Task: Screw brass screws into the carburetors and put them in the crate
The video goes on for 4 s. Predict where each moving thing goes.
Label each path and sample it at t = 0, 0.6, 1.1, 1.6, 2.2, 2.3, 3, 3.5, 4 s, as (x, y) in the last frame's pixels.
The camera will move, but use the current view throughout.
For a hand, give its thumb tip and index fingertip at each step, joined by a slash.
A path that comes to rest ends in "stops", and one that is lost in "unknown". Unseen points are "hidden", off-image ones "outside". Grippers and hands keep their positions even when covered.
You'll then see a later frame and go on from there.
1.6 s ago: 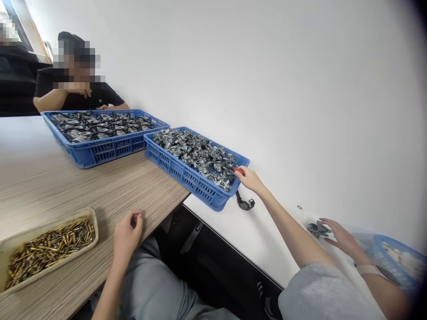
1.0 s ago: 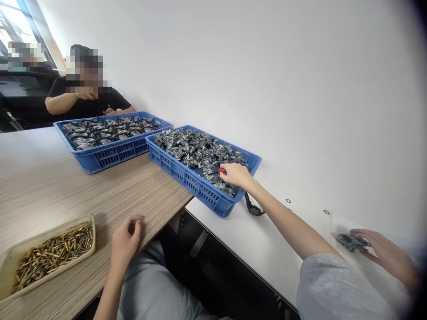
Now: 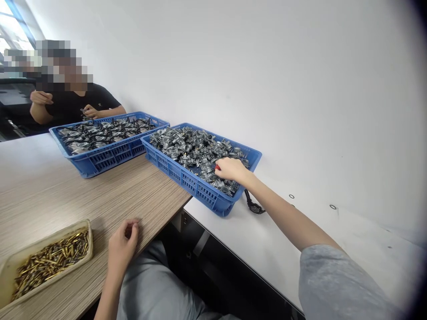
red-handled screwdriver: (218, 167) (221, 174) (219, 173) (224, 171) (227, 166) (224, 168) hidden hidden hidden
right hand: (219, 170)/(220, 170) (221, 176)/(226, 176) (221, 175)/(226, 175) (226, 174)/(230, 174) (227, 168)/(231, 169) (223, 170)/(227, 171) (225, 166)/(226, 167) (223, 164)/(223, 161) (210, 163)/(220, 166)

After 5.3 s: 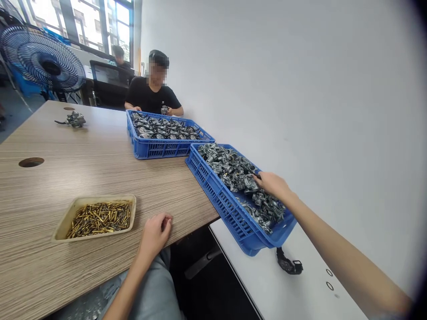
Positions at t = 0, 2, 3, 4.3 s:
red-handled screwdriver: (258, 176) hidden (201, 230) (195, 228)
grey metal carburetor: (252, 183) (164, 205) (171, 209) (168, 208)
left hand: (170, 220)/(172, 222) (171, 210)/(154, 198) (168, 218)/(176, 200) (167, 215)/(170, 201)

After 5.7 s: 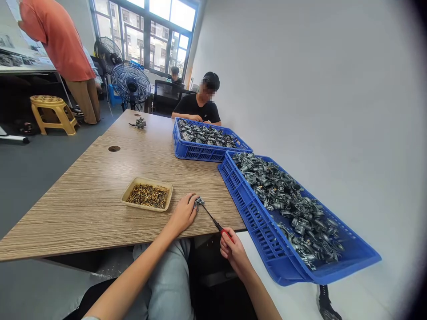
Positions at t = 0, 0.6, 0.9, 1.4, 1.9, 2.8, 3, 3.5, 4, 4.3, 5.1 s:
red-handled screwdriver: (219, 227) (219, 223) (219, 224) (230, 217) stops
right hand: (223, 232)/(223, 234) (223, 229)/(222, 231) (224, 229)/(221, 233) (232, 222)/(231, 222) stops

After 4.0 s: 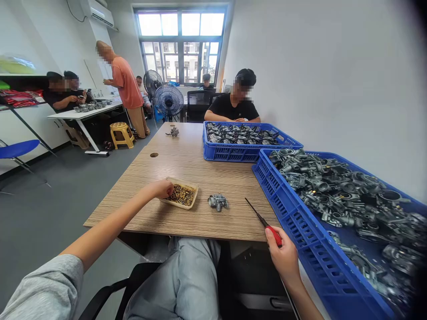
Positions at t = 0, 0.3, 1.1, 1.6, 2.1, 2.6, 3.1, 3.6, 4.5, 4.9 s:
small brass screw: hidden hidden (207, 196) (220, 202) (220, 204) (219, 205) (220, 204) (220, 205) hidden hidden
left hand: (165, 195)/(169, 197) (164, 196)/(168, 198) (201, 198)/(204, 198) (218, 206)/(220, 206) (219, 208)/(222, 209) (219, 210)/(222, 210) (220, 208)/(223, 208) (221, 209)/(223, 209) (221, 205)/(223, 203) (223, 208)/(224, 206)

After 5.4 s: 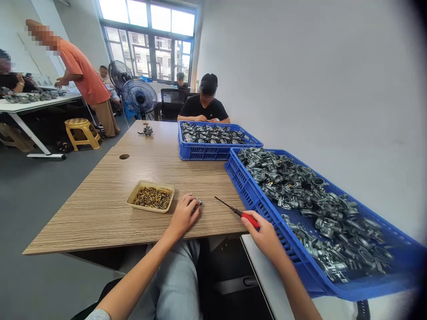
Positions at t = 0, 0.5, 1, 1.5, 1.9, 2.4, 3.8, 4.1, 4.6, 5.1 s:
red-handled screwdriver: (238, 212) (226, 211) (224, 210) (222, 209) (221, 211) (218, 213) (220, 211) stops
right hand: (243, 217)/(241, 217) (235, 215)/(229, 210) (233, 214)/(226, 208) (234, 214)/(225, 208) (232, 216)/(222, 209) (229, 219)/(218, 214) (233, 218)/(221, 213) (233, 217)/(221, 212) (234, 216)/(224, 210) (232, 217)/(225, 208)

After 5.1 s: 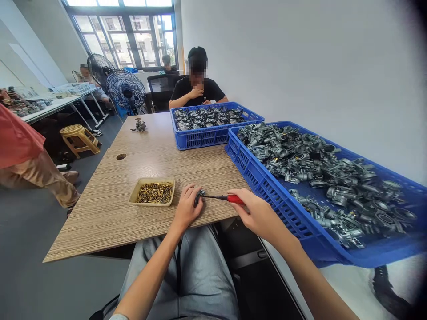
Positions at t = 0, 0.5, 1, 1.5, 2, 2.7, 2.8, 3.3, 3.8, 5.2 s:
right hand: (235, 202)/(226, 195) (231, 202)/(232, 200) (231, 204)/(234, 203) (231, 203)/(235, 202) (231, 204)/(235, 203) (229, 206)/(232, 201) stops

